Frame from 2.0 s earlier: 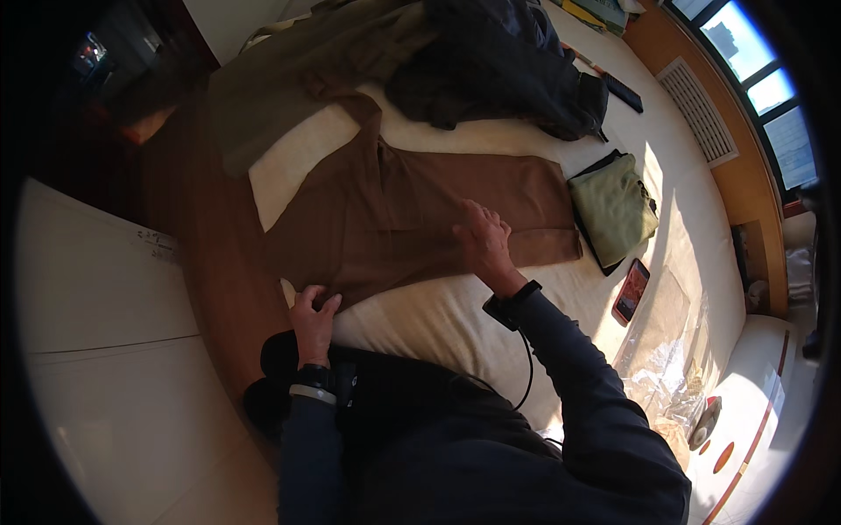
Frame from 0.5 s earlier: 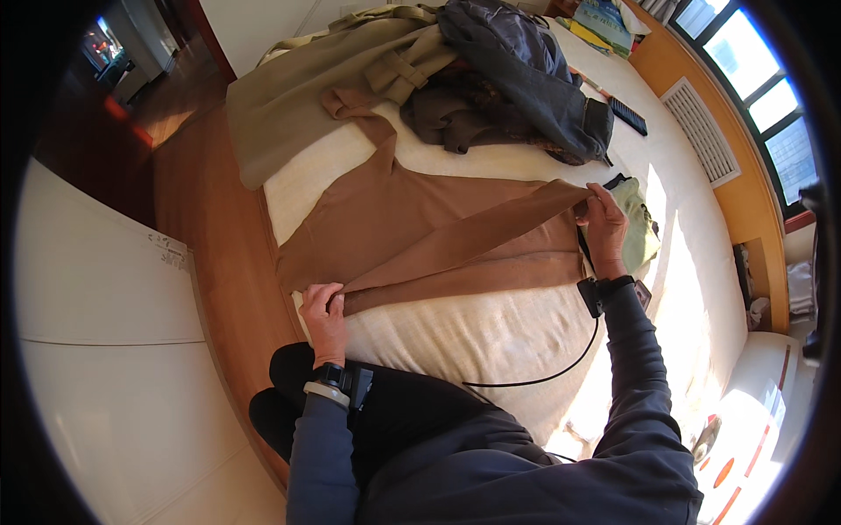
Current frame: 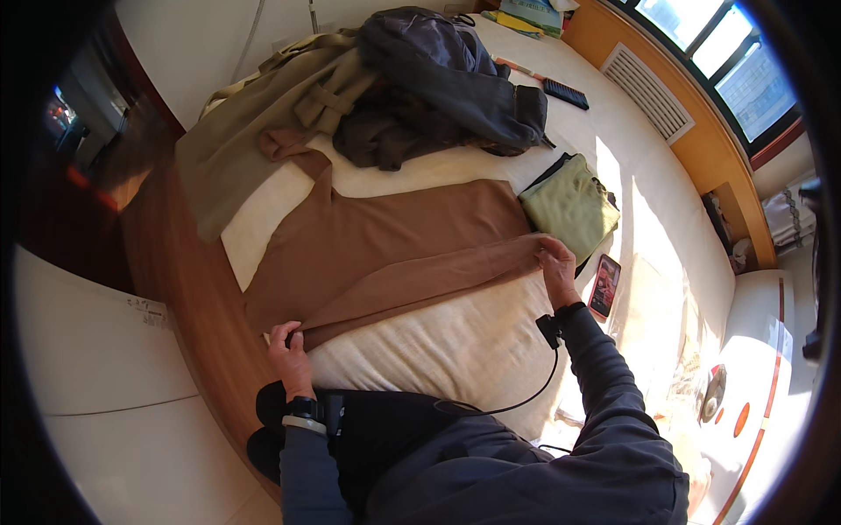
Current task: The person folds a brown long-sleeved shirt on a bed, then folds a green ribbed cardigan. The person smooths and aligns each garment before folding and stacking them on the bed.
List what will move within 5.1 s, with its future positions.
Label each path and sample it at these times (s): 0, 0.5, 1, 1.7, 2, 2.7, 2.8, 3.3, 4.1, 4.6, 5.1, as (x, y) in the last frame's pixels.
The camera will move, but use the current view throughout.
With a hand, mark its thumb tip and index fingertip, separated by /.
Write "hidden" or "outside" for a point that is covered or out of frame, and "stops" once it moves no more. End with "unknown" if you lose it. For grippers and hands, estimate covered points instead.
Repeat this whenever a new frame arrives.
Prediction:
brown long-sleeved shirt: (392, 256) (391, 261) (405, 264) (402, 289) (400, 289) (375, 297) (366, 293) (359, 288) (394, 299) (394, 298) (402, 305)
left hand: (298, 336)/(298, 327) (300, 349)/(304, 315) (281, 359)/(296, 348) (342, 380)/(350, 347) (329, 368)/(336, 345) (320, 343)/(314, 320) (319, 343)/(311, 320) (316, 339)/(306, 317) (303, 337)/(295, 313) (349, 353)/(342, 318) (336, 378)/(339, 357)
right hand: (539, 254)/(536, 241) (522, 249)/(539, 250) (544, 247)/(543, 253) (470, 290)/(487, 257) (472, 288)/(489, 256) (415, 224)/(413, 201) (378, 208)/(376, 188) (317, 178)/(317, 174) (494, 265)/(484, 246) (492, 228)/(485, 224) (506, 270)/(498, 256)

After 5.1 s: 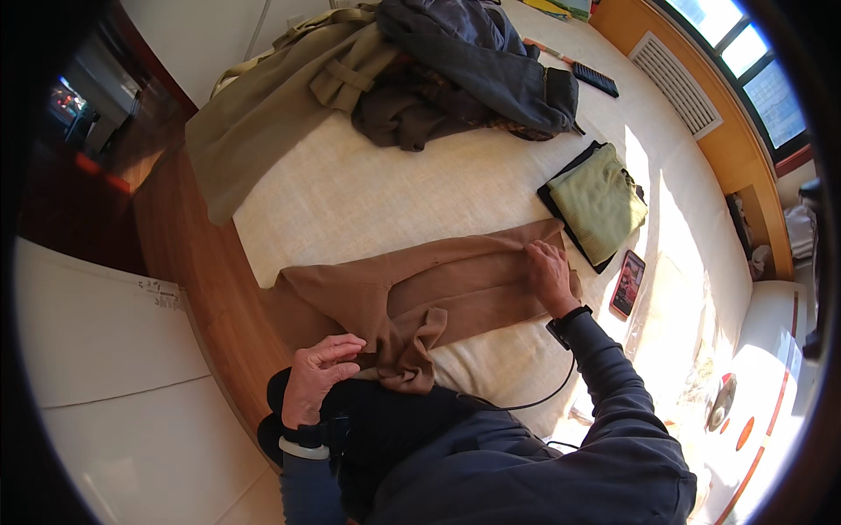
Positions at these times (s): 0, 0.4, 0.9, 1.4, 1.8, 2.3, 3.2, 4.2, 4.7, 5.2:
brown long-sleeved shirt: (427, 291) (414, 298) (417, 298) (419, 302) (409, 298) (400, 308) (436, 292) (430, 295) (432, 293) (411, 293)
left hand: (359, 370)/(362, 348) (323, 330)/(304, 301) (317, 298)/(306, 272) (311, 304)/(300, 273) (317, 300)/(315, 282) (314, 285)/(315, 282) (306, 285)/(309, 291) (303, 287)/(306, 287) (306, 289)/(304, 280) (281, 325)/(276, 325)
right hand: (534, 260)/(528, 245) (516, 236)/(528, 211) (499, 238)/(529, 210) (502, 235)/(530, 207) (439, 335)/(421, 331) (600, 293)/(557, 248) (582, 245)/(579, 246) (488, 225)/(492, 222) (554, 210)/(554, 212) (529, 389)/(539, 388)

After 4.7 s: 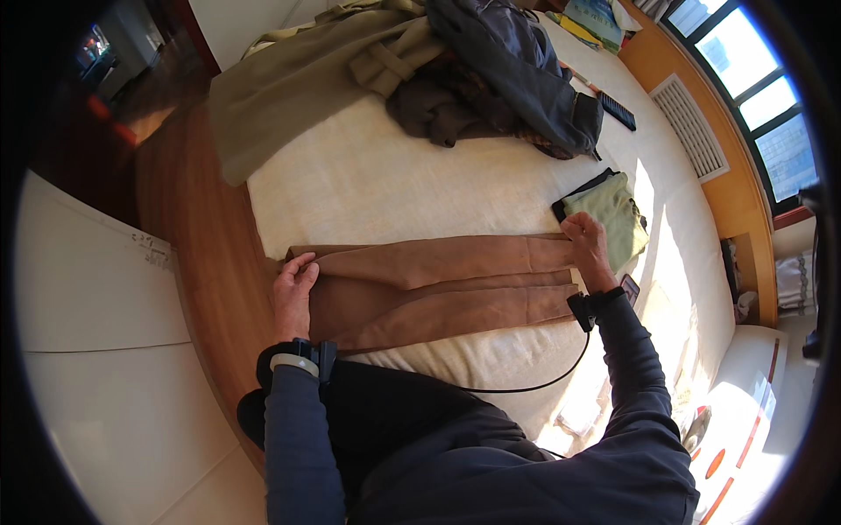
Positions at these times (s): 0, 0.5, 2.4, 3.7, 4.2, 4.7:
brown long-sleeved shirt: (440, 286) (414, 285) (439, 279) (441, 286) (439, 288) (384, 290)
left hand: (314, 264)/(311, 255) (278, 299)/(271, 298) (312, 332)/(324, 316) (293, 307)/(293, 309) (292, 307)/(298, 316) (290, 306)/(302, 307)
right hand: (565, 225)/(564, 227) (519, 393)/(528, 393) (380, 280)/(363, 245) (556, 258)/(574, 269) (551, 240)/(555, 246) (336, 269)/(349, 253)

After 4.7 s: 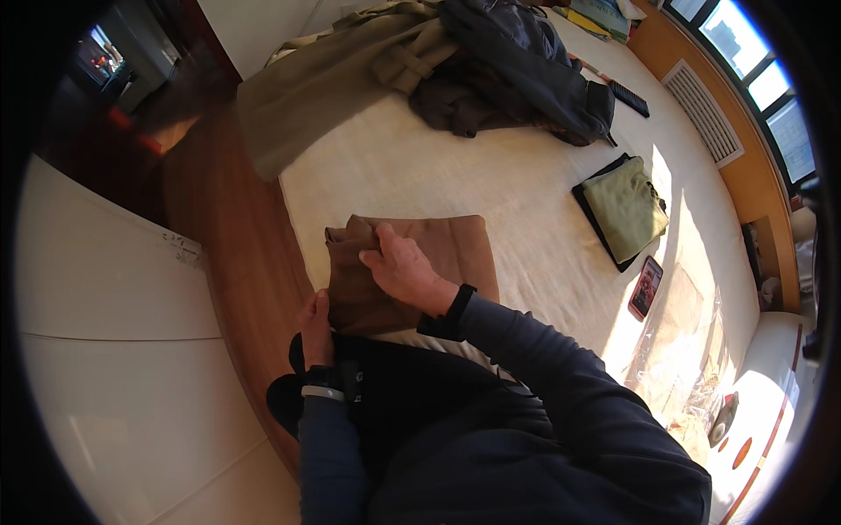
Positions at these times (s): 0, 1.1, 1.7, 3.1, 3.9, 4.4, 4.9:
left hand: (322, 291)/(334, 293) (372, 325)/(356, 321) (349, 315)/(317, 280) (344, 315)/(340, 288) stops
right hand: (368, 252)/(380, 237) (364, 255)/(353, 241) (372, 268)/(366, 228) (462, 297)/(459, 280) (470, 305)/(459, 289) (475, 316)/(473, 282) (469, 309)/(456, 294)

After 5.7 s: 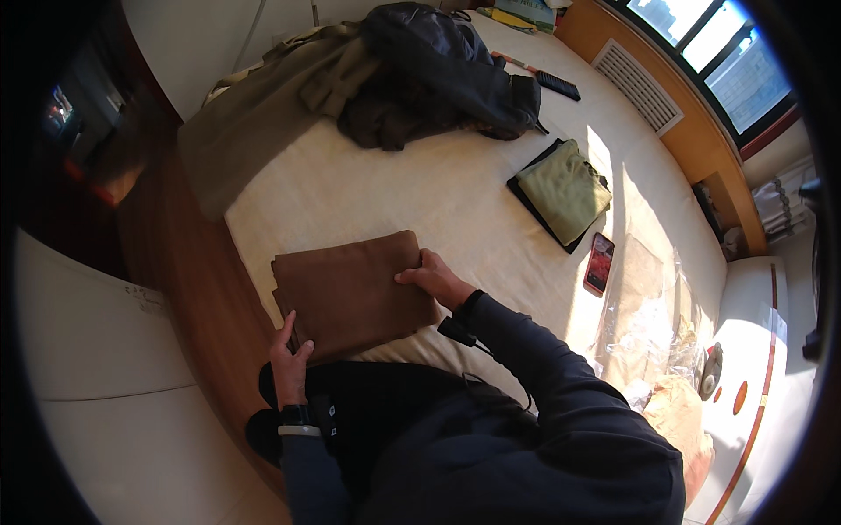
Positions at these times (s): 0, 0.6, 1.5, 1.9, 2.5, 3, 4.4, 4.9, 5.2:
brown long-sleeved shirt: (352, 293) (380, 311) (379, 265) (377, 264) (370, 253) (391, 254) (565, 183) (563, 188) (564, 192)
left hand: (308, 345)/(294, 311) (316, 343)/(310, 302) (325, 308)/(308, 300) (374, 311)/(359, 300) (395, 315)/(367, 283) (356, 316)/(349, 300) (353, 324)/(352, 309) stops
right hand: (399, 270)/(401, 260) (441, 290)/(449, 264) (407, 230)/(416, 227) (407, 269)/(411, 257) (368, 292)/(374, 270) (390, 246)/(394, 244) (590, 194)/(589, 191) (596, 190)/(595, 188) (597, 201)/(608, 196)

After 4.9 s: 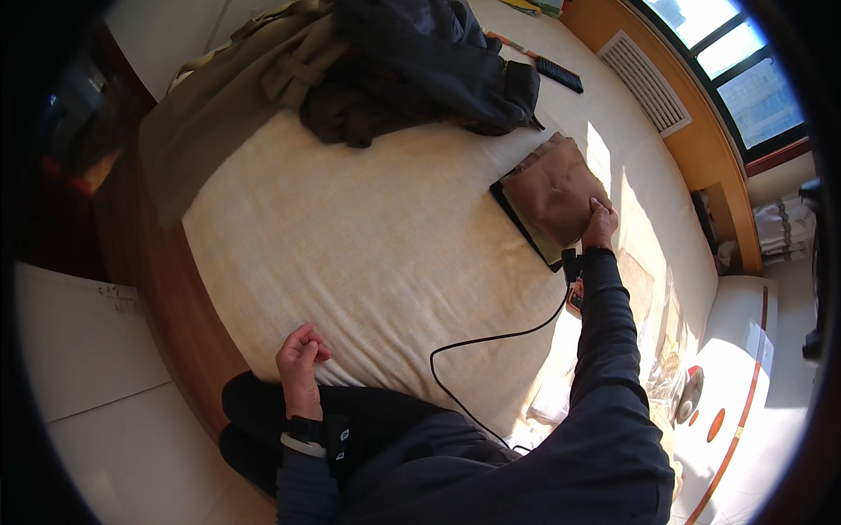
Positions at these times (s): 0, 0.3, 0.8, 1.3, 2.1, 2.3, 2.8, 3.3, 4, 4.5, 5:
left hand: (313, 340)/(313, 324) (313, 341)/(313, 324) (314, 341)/(313, 325) (316, 341)/(313, 325) (315, 341)/(312, 324) (315, 342)/(311, 325) (314, 338)/(312, 321) (312, 336)/(312, 320) (308, 339)/(308, 322) (307, 339)/(304, 321) (297, 342)/(295, 325)
right hand: (591, 197)/(590, 192) (591, 208)/(603, 203) (544, 164)/(529, 152) (565, 177)/(556, 168) (558, 164)/(565, 140) (533, 173)/(547, 157) (550, 216)/(564, 193) (585, 213)/(595, 202) (522, 167)/(541, 154) (512, 213)/(539, 191) (492, 226)/(515, 196)

